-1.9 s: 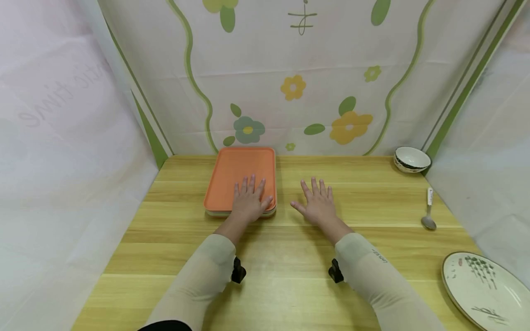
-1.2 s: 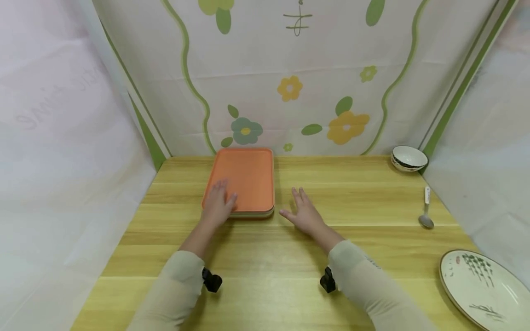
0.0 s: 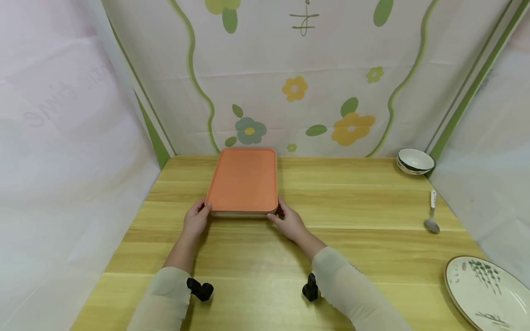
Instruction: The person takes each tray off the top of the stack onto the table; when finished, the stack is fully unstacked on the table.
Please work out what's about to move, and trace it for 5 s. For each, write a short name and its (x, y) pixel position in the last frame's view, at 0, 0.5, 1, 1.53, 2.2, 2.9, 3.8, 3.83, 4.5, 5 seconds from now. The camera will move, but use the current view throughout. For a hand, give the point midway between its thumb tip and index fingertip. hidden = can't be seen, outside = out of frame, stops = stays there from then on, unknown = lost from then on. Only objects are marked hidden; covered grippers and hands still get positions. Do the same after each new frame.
orange plastic tray: (244, 178) (245, 176) (238, 174) (199, 171) (168, 189) (170, 194) (176, 192) stops
left hand: (207, 201) (206, 194) (198, 193) (153, 194) (117, 210) (116, 219) (129, 224) (128, 224) (145, 216) (184, 209)

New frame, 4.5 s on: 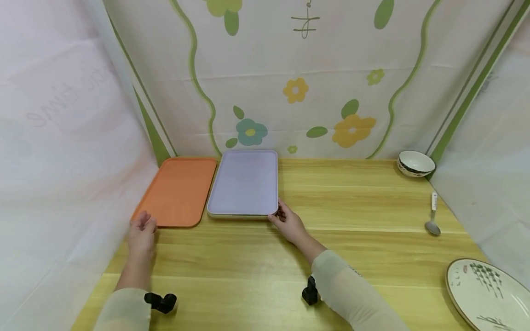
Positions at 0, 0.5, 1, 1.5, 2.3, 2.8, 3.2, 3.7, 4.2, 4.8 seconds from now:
lavender plastic tray: (245, 182) (245, 182) (245, 182) (245, 182) (244, 180) (245, 179) (251, 175) (274, 176) (299, 181) (316, 186)
left hand: (145, 216) (185, 210) (206, 212) stops
right hand: (273, 207) (273, 207) (273, 207) (272, 206) (270, 200) (273, 199) (283, 196) (310, 199) (338, 206) (353, 210)

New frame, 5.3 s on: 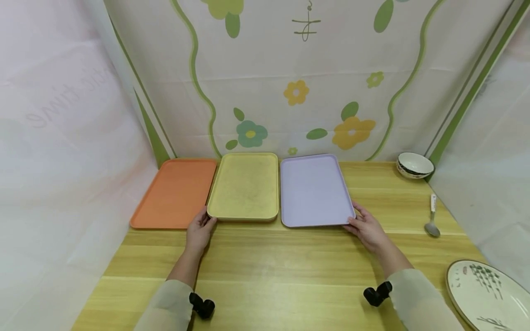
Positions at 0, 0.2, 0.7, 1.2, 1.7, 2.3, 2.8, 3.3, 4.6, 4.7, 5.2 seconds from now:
yellow plastic tray: (245, 185) (245, 185) (245, 185) (245, 185) (245, 185) (245, 185) (245, 185) (244, 185) (253, 180) (257, 179) (283, 175)
right hand: (352, 212) (350, 212) (346, 210) (344, 211) (329, 203) (293, 205) (276, 206) (273, 206) (283, 199) (288, 198) (320, 196)

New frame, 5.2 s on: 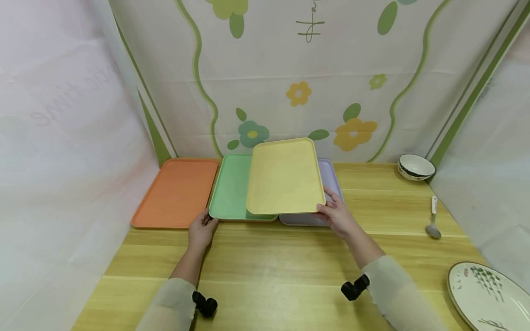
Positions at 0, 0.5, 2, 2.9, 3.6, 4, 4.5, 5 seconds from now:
yellow plastic tray: (286, 176) (326, 176) (387, 188) (378, 188) (376, 189) (374, 193) stops
right hand: (322, 197) (368, 200) (437, 201) (430, 206) (429, 210) (428, 205) (393, 193) (348, 191)

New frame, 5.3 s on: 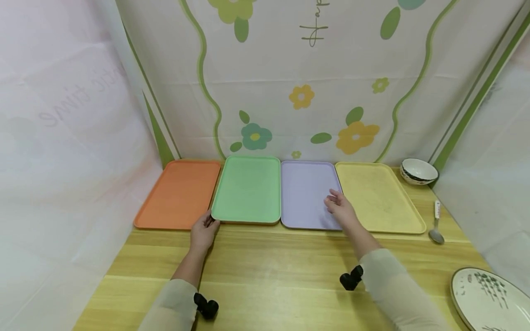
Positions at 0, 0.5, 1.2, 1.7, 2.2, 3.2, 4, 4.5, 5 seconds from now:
mint green plastic tray: (248, 188) (248, 188) (248, 188) (249, 188) (248, 186) (270, 181) (301, 185) (314, 202) (314, 226)
right hand: (329, 195) (295, 203) (280, 208) (279, 210) (277, 205) (305, 200) (347, 198) (365, 201) (363, 213)

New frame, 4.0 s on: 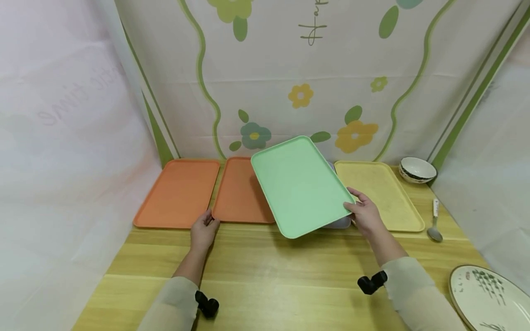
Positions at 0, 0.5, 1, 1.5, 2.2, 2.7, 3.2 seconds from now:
mint green plastic tray: (301, 184) (314, 200) (313, 225) (307, 244) (304, 258) (305, 266) (304, 269)
right hand: (346, 196) (363, 200) (362, 211) (353, 218) (342, 224) (339, 228) (338, 231)

